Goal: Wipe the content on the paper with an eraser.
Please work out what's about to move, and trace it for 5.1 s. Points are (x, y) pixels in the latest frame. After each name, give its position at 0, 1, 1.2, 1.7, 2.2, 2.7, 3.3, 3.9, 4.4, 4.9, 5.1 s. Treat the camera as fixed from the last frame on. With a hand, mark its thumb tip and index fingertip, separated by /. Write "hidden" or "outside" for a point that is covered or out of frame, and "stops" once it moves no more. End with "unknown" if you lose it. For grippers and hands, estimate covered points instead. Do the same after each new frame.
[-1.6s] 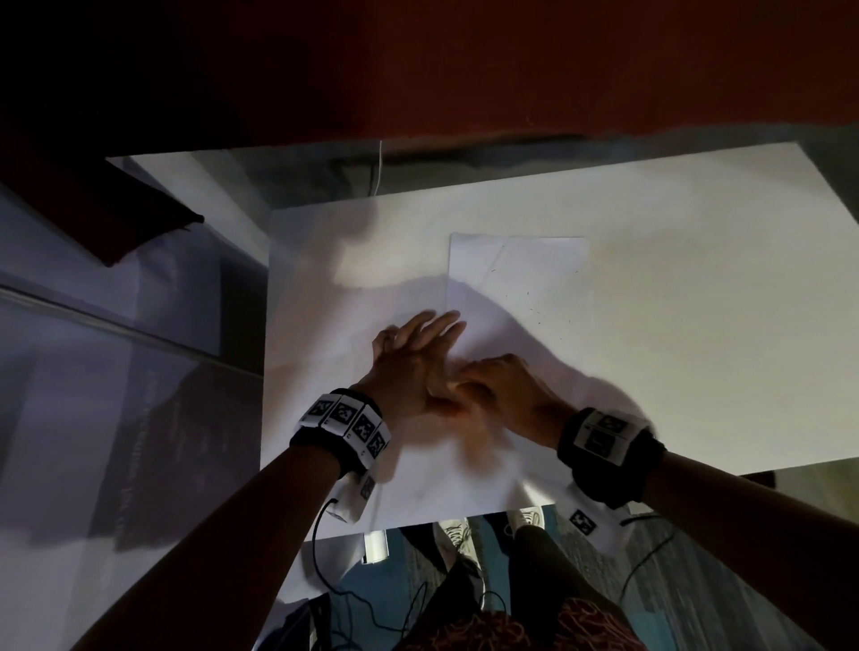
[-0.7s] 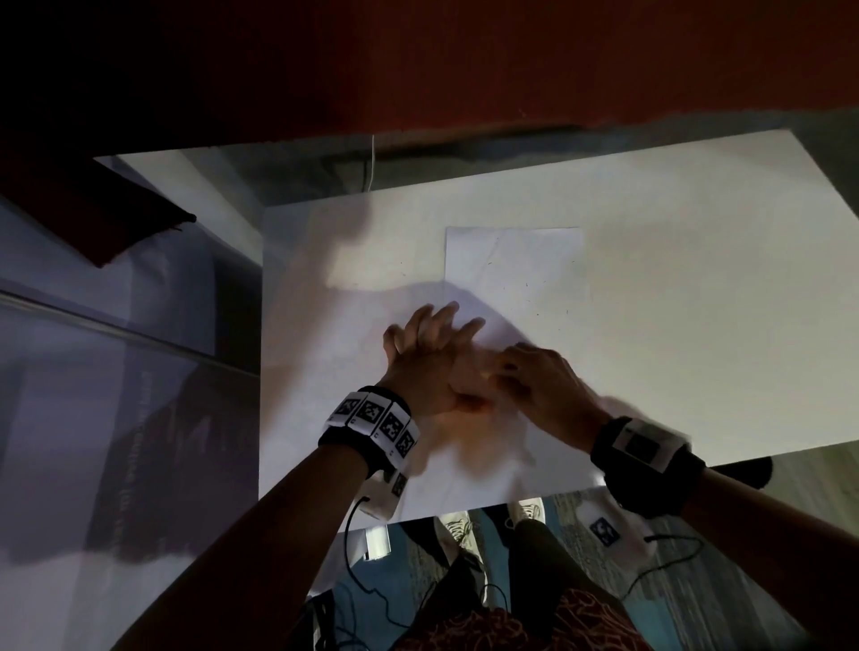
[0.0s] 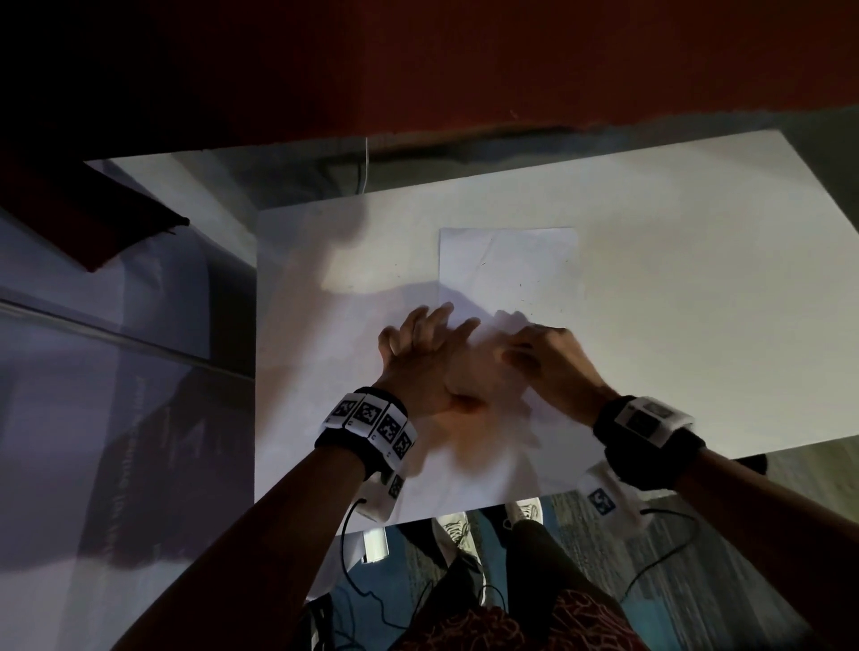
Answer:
small white eraser: (499, 353) (500, 358) (492, 342) (489, 370) (491, 346) (489, 370) (490, 370) (492, 358) (491, 376) (486, 380) (495, 377)
left hand: (483, 411)/(476, 321) (483, 411)/(475, 321) (484, 411)/(473, 320) (504, 398)/(476, 318) (500, 409)/(475, 318) stops
right hand: (506, 353)/(508, 360) (508, 357)/(502, 359) (500, 340)/(504, 353) (490, 370)/(504, 382) (503, 346)/(503, 358) (497, 367)/(503, 380) (501, 367)/(508, 382) (500, 358)/(514, 370) (498, 374)/(510, 387) (489, 381)/(497, 392) (502, 372)/(512, 383)

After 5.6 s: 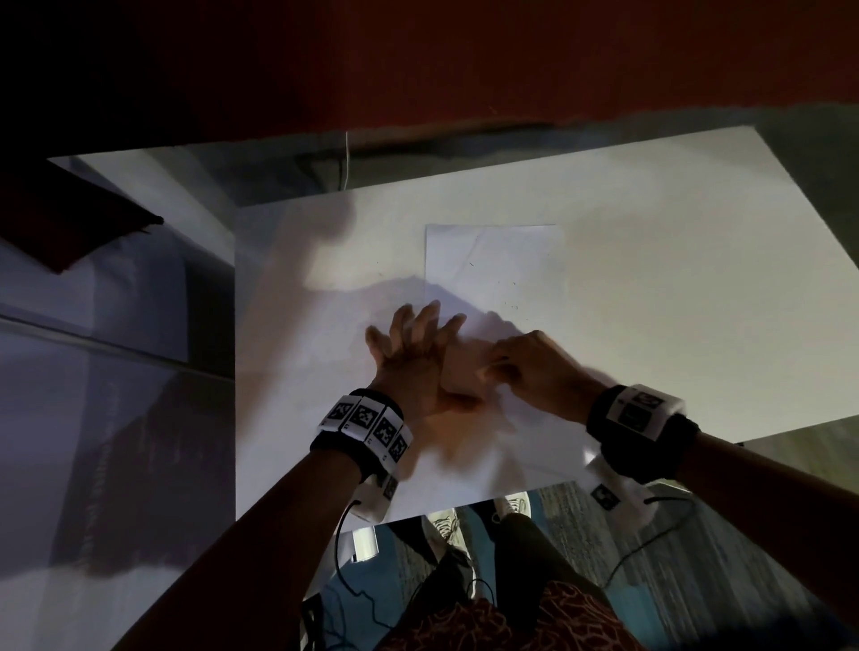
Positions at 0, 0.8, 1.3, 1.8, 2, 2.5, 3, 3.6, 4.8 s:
small white eraser: (482, 373) (502, 342) (499, 353) (492, 371) (498, 343) (503, 360) (492, 379) (502, 371) (522, 356)
left hand: (483, 406)/(459, 317) (503, 403)/(494, 321) (500, 406)/(490, 320) stops
right hand: (487, 371)/(498, 381) (510, 348)/(508, 352) (504, 354)/(500, 355) (495, 379)/(495, 378) (508, 347)/(505, 349) (509, 360)/(511, 362) (497, 390)/(505, 393) (509, 380)/(511, 382) (532, 361)/(534, 365)

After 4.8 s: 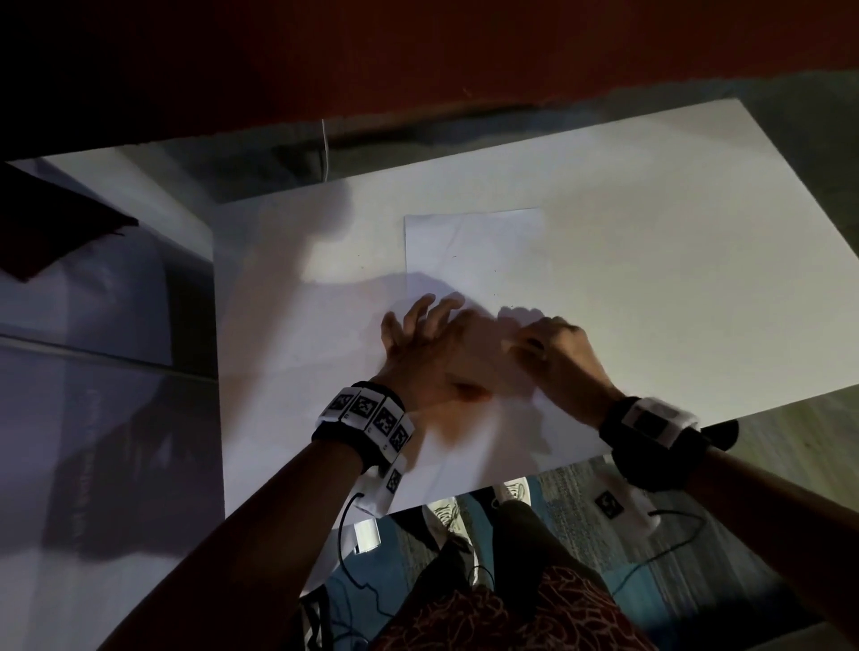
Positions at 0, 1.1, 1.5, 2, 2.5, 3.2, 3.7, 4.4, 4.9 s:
small white eraser: (507, 345) (496, 354) (498, 343) (535, 319) (517, 361) (516, 360) (527, 337) (513, 357) (528, 334)
left hand: (485, 400)/(474, 313) (486, 399)/(474, 312) (486, 398)/(476, 309) (505, 371)/(476, 314) (525, 399)/(502, 309) stops
right hand: (518, 350)/(520, 354) (500, 359)/(504, 364) (501, 352)/(497, 354) (538, 329)/(545, 327) (519, 369)/(519, 370) (519, 370)/(518, 365) (534, 345)/(541, 348) (520, 358)/(528, 364) (540, 342)/(543, 350)

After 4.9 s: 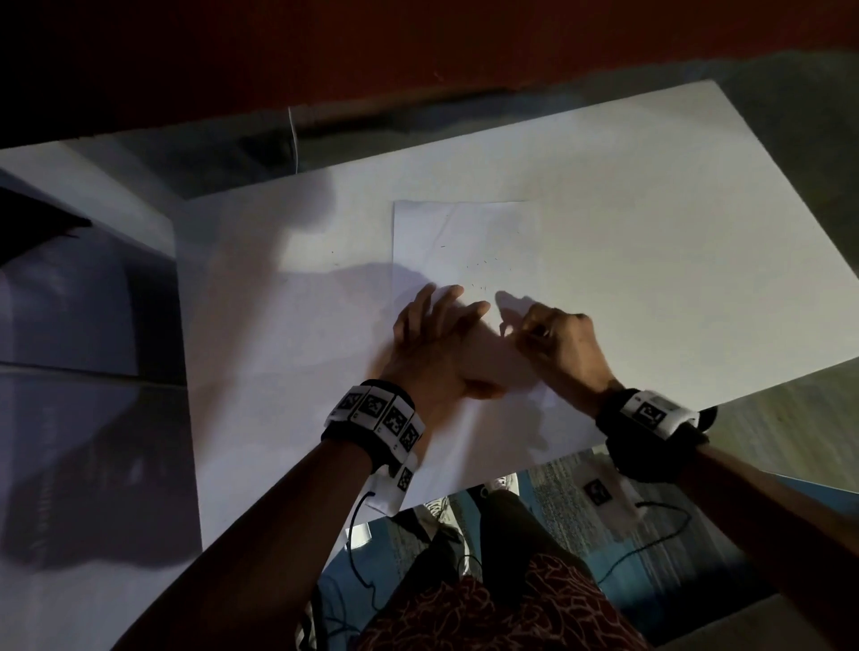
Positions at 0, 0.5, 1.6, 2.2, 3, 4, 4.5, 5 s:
small white eraser: (510, 330) (512, 333) (516, 325) (511, 322) (499, 314) (501, 361) (558, 307) (536, 322)
left hand: (503, 393)/(482, 304) (502, 392)/(483, 304) (501, 393)/(484, 304) (501, 391)/(485, 300) (497, 392)/(482, 297) (499, 392)/(483, 301) (510, 379)/(496, 301) (528, 390)/(515, 304)
right hand: (521, 338)/(525, 346) (522, 340)/(529, 347) (526, 326)/(528, 331) (518, 328)/(521, 331) (506, 320)/(506, 325) (504, 364)/(506, 368) (549, 314)/(557, 310) (535, 329)/(535, 326)

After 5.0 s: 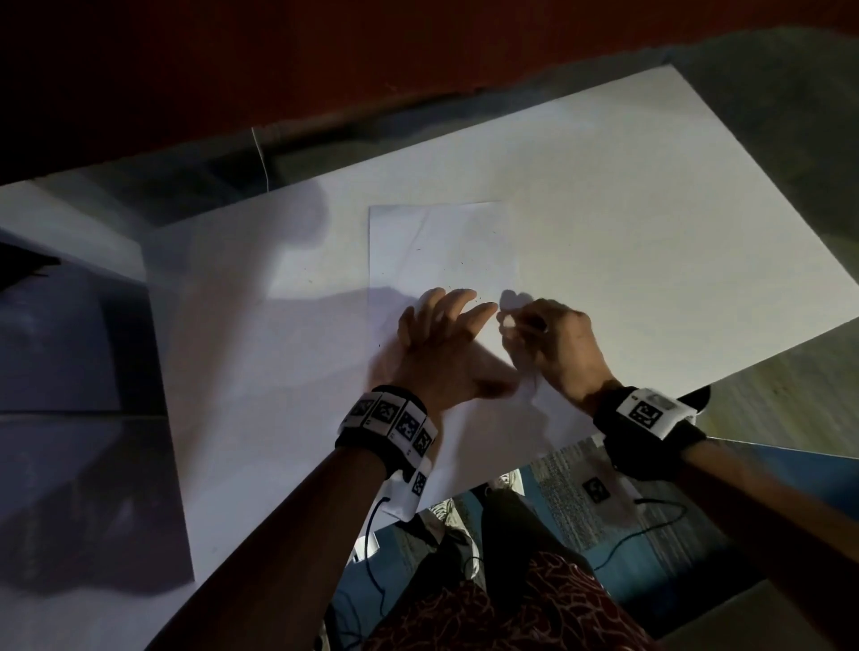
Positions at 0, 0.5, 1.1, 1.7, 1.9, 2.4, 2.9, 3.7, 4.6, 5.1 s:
small white eraser: (510, 322) (502, 341) (502, 339) (505, 334) (486, 368) (495, 358) (504, 336) (502, 321) (490, 319) (496, 328)
left hand: (510, 391)/(490, 305) (498, 399)/(486, 308) (497, 397)/(485, 306) (498, 395)/(486, 305) (495, 398)/(485, 306) (495, 397)/(484, 304) (497, 395)/(485, 304) (495, 396)/(468, 302) stops
right hand: (510, 329)/(510, 326) (517, 349)/(507, 346) (519, 346)/(508, 344) (520, 344)/(506, 338) (499, 379)/(495, 378) (501, 366)/(493, 366) (516, 344)/(504, 341) (507, 320)/(511, 328) (503, 335)/(493, 333) (507, 337)/(495, 331)

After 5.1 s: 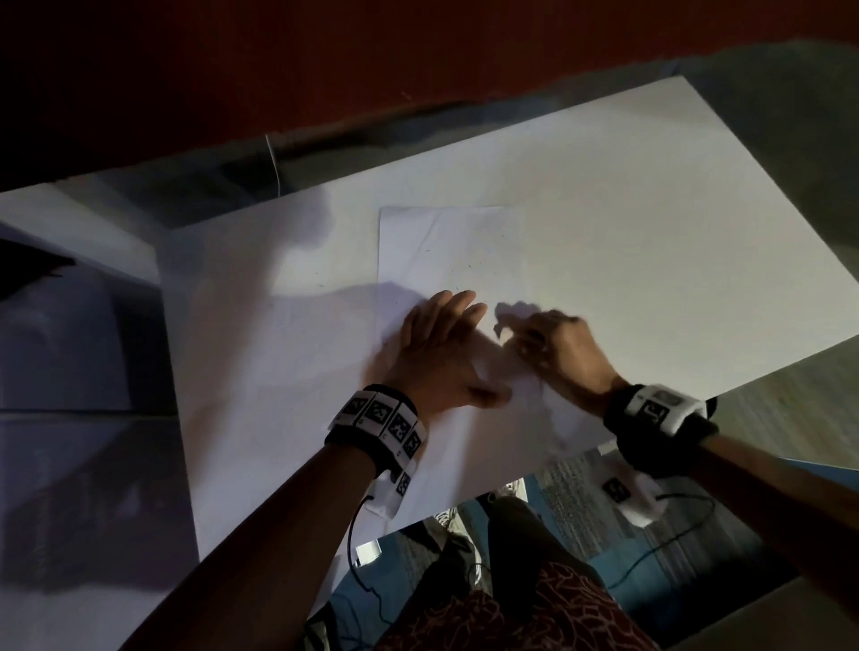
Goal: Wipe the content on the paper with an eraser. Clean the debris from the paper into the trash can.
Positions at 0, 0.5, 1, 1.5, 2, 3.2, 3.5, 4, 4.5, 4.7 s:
white sheet of paper: (450, 301) (450, 301) (450, 301) (450, 301) (465, 322) (498, 338) (612, 368) outside outside (835, 468)
small white eraser: (506, 334) (505, 357) (541, 296) (569, 290) (569, 290) (569, 290) (569, 290) (569, 290) (569, 290) hidden
left hand: (503, 398)/(478, 303) (504, 399)/(480, 304) (505, 399)/(479, 302) (399, 299)/(389, 266) (403, 357)/(402, 335) (406, 322)/(396, 324) (516, 332)/(497, 329) (819, 404)/(829, 397) (791, 447)/(778, 445) (737, 449)/(733, 453)
right hand: (518, 344)/(506, 338) (517, 368)/(508, 361) (541, 308)/(544, 313) (534, 348)/(529, 350) (554, 337)/(576, 319) (592, 374)/(595, 359) (719, 417)/(720, 409) outside outside outside

